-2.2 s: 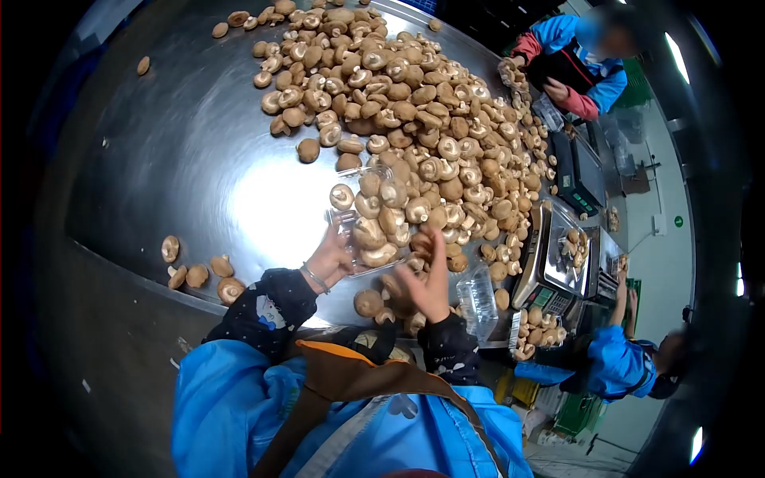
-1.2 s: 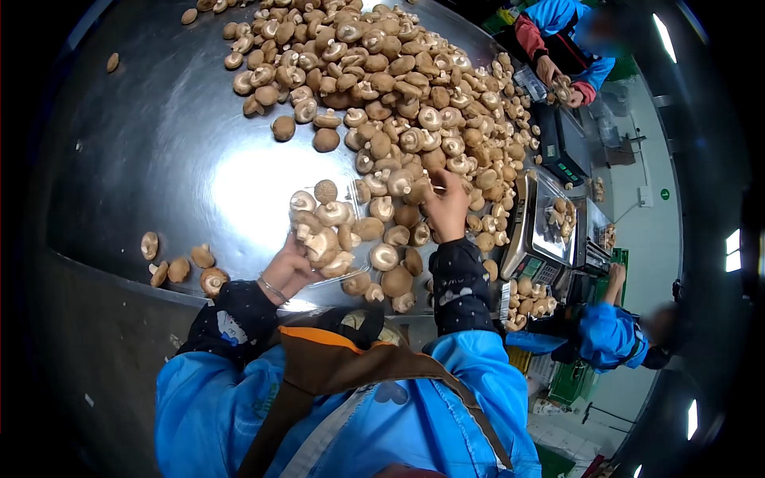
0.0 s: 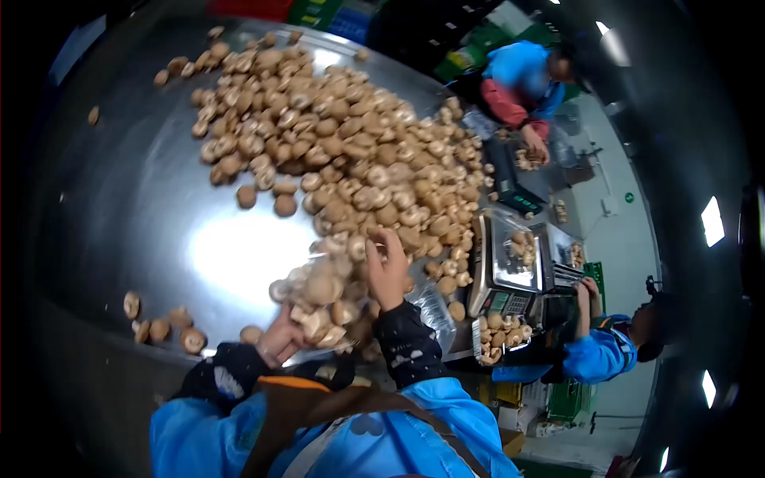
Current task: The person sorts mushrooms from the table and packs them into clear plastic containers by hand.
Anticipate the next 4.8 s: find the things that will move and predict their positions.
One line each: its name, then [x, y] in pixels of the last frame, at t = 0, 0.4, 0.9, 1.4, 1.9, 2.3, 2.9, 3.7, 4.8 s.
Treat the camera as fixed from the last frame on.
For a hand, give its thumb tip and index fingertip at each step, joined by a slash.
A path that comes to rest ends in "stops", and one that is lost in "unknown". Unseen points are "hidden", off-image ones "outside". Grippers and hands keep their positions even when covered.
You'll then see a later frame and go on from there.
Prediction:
clear plastic container of mushrooms: [320, 301] [324, 307] [319, 296] [339, 287] [390, 326] [414, 349] [472, 331] [509, 279] [522, 263]
clear plastic container of mushrooms: [520, 249] [520, 249] [520, 249] [520, 249] [520, 249] [520, 249] [520, 249] [542, 266] [539, 339]
brown mushroom: [320, 287] [317, 288] [312, 277] [330, 261] [384, 306] hidden hidden hidden hidden
brown mushroom: hidden [387, 215] [384, 242] hidden hidden hidden hidden hidden hidden
left hand: [304, 343]/[302, 291] [303, 343]/[302, 294] [301, 334]/[313, 291] [324, 329]/[322, 276] [357, 327]/[364, 296] [410, 319]/[417, 315] [463, 310]/[464, 303] [504, 258]/[500, 257] [617, 391]/[620, 386]
right hand: [368, 244]/[370, 232] [371, 244]/[364, 222] [377, 253]/[397, 233] [374, 303]/[385, 278] [441, 324]/[428, 318] [459, 330]/[444, 323] [540, 284]/[536, 283] [548, 290]/[542, 286] [540, 366]/[535, 362]

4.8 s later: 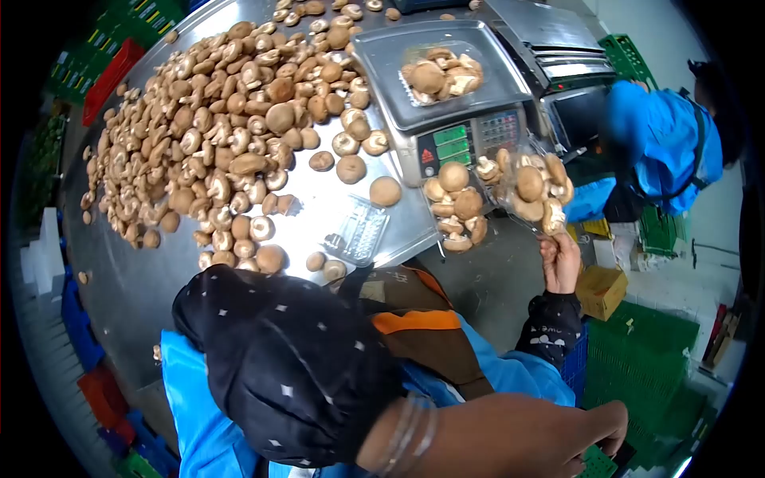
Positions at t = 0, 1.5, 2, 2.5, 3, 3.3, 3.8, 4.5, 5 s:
clear plastic container of mushrooms: [537, 188] [549, 23] [554, 20] [564, 14] [564, 14] hidden hidden hidden hidden
empty clear plastic container stack: [357, 229] [357, 229] [357, 229] [338, 226] [338, 227] [335, 223] [309, 227] [308, 256] [308, 258]
brown mushroom: hidden hidden hidden hidden [336, 86] [442, 68] hidden hidden hidden
left hand: outside/[629, 449] [284, 280]/[278, 272] [295, 255]/[290, 245] [296, 233]/[281, 220] [292, 243]/[285, 225] [288, 239]/[285, 219] [280, 198]/[263, 166] [280, 223]/[287, 201] [280, 229]/[285, 205]
right hand: [559, 232]/[550, 226] [570, 43]/[567, 43] [470, 17]/[462, 8] [308, 142]/[305, 129] [335, 84]/[352, 53] [438, 67]/[455, 51] [284, 223]/[285, 227] [295, 225]/[291, 226] [293, 230]/[286, 229]

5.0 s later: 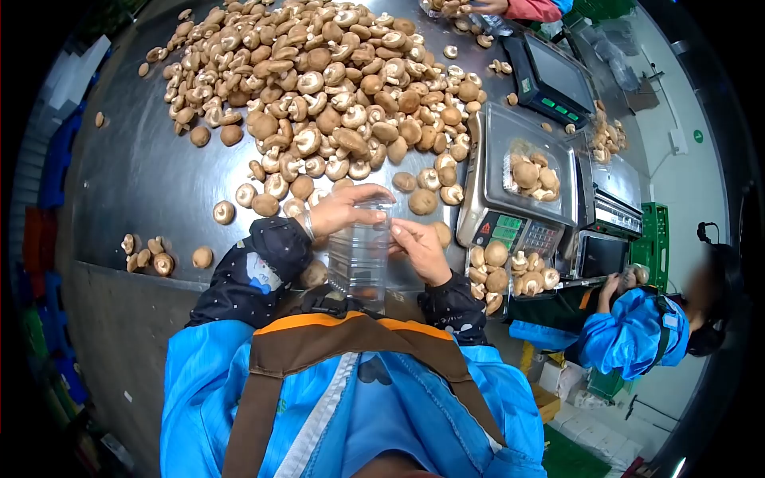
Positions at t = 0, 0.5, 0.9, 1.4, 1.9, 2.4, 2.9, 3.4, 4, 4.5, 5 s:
empty clear plastic container stack: [360, 253] [360, 256] [360, 256] [361, 255] [360, 255] [367, 254] [362, 247] [366, 238] [370, 228] stops
clear plastic container: hidden hidden hidden hidden hidden hidden hidden [306, 234] [131, 170] [205, 98] [202, 104]
left hand: [384, 220]/[393, 203] [381, 224]/[391, 205] [384, 223]/[392, 206] [384, 219]/[394, 206] [380, 219]/[395, 207] [382, 214]/[387, 199] [353, 207]/[358, 175] [276, 194]/[273, 155] [129, 169]/[117, 164] [198, 98]/[191, 89] [203, 127]/[197, 101]
right hand: [394, 227]/[379, 221] [389, 228]/[372, 229] [388, 228]/[375, 226] [391, 223]/[375, 227] [388, 223]/[374, 228] [386, 228]/[384, 240] [366, 241]/[366, 221] [343, 230]/[365, 186] [248, 202]/[247, 181] [317, 196]/[317, 194] [304, 196]/[305, 191]

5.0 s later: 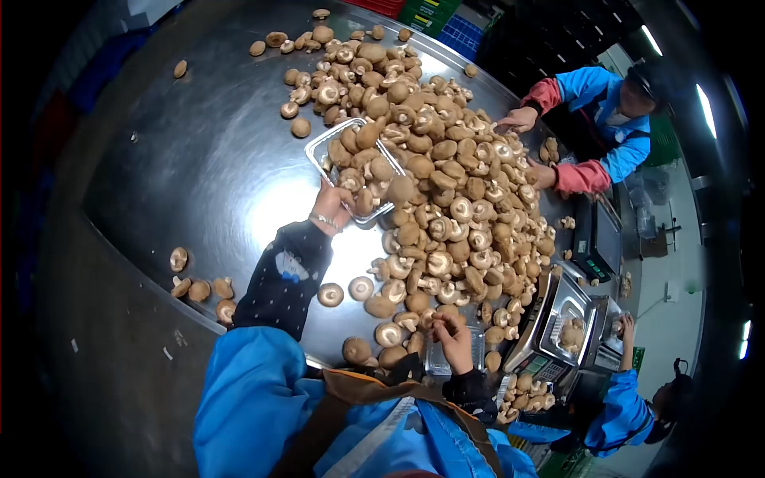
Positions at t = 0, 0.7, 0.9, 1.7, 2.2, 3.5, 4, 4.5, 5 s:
clear plastic container of mushrooms: [570, 336] [570, 336] [570, 336] [570, 336] [570, 336] [623, 334] [635, 347] hidden hidden
clear plastic container: [356, 170] [411, 317] [417, 322] [436, 326] [477, 339] [562, 334] [571, 330] stops
brown mushroom: hidden [438, 359] [412, 351] [434, 356] hidden hidden hidden hidden hidden
left hand: [351, 200]/[346, 158] [397, 351]/[413, 337] [401, 358]/[420, 343] [424, 358]/[437, 331] [463, 365]/[478, 350] [561, 349]/[561, 336] [567, 375]/[560, 362] [504, 377]/[502, 369] [441, 350]/[438, 333]
right hand: [436, 323]/[434, 316] [433, 370]/[450, 355] [491, 332]/[498, 320] [508, 331]/[521, 307] [555, 366]/[558, 358] [616, 338]/[611, 338] [597, 342]/[603, 332] [593, 326]/[598, 317] [489, 397]/[499, 375]

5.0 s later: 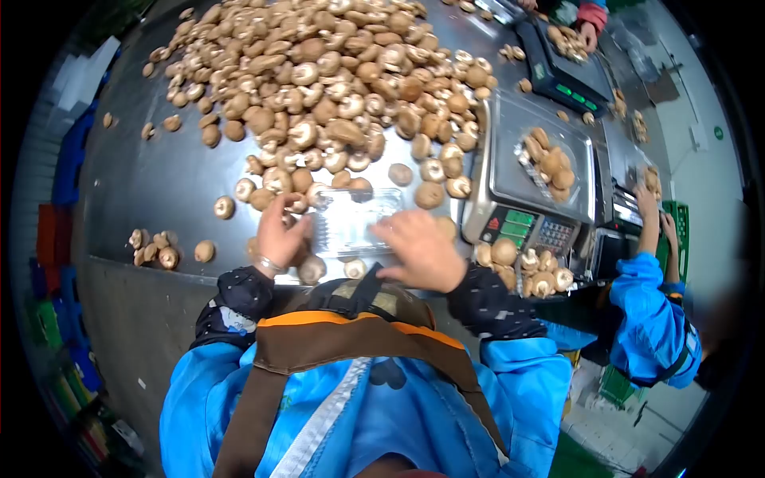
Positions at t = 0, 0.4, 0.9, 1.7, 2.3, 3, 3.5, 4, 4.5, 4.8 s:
empty clear plastic container stack: [357, 222] [360, 214] [346, 238] [342, 234] [346, 229] [325, 243] [323, 241] [325, 232] [315, 231] [420, 208]
left hand: [307, 218]/[297, 200] [335, 206]/[324, 149] [335, 217]/[346, 193] [328, 220]/[333, 189] [317, 231]/[328, 177] [288, 235]/[300, 201] [289, 229]/[297, 194] [294, 231]/[309, 190] [295, 207]/[306, 186] [257, 245]/[255, 201]
right hand: [388, 269]/[378, 230] [345, 229]/[342, 220] [342, 235]/[334, 232] [335, 226]/[328, 218] [324, 250]/[324, 226] [293, 246]/[291, 238] [287, 238]/[288, 240] [298, 238]/[295, 242] [282, 239]/[287, 233] [376, 224]/[389, 209]

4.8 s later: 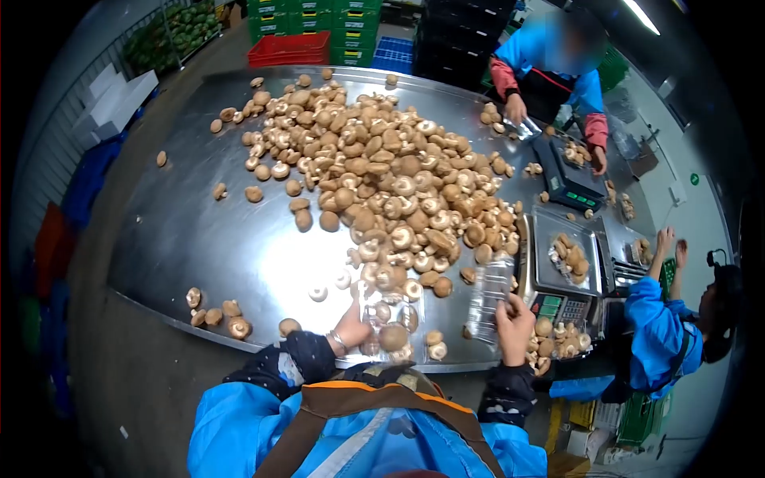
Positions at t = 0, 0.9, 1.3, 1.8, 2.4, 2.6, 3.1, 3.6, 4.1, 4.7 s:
clear plastic container: [390, 313] [181, 231] [242, 139] [292, 144] [263, 189] [276, 216] [324, 251] [422, 289] [483, 300] [501, 287]
left hand: [377, 325]/[372, 288] [169, 226]/[158, 218] [235, 154]/[234, 153] [285, 152]/[287, 138] [253, 220]/[259, 190] [265, 251]/[269, 216] [314, 283]/[315, 253] [372, 292]/[368, 253] [474, 299]/[468, 272] [488, 286]/[483, 261]
right hand: [494, 306]/[499, 296] [349, 288]/[346, 280] [337, 278]/[337, 273] [338, 269]/[338, 268] [330, 264]/[334, 255] [293, 260]/[319, 236] [334, 284]/[335, 273] [457, 300]/[457, 285] [510, 310]/[506, 292] [581, 283]/[575, 284]

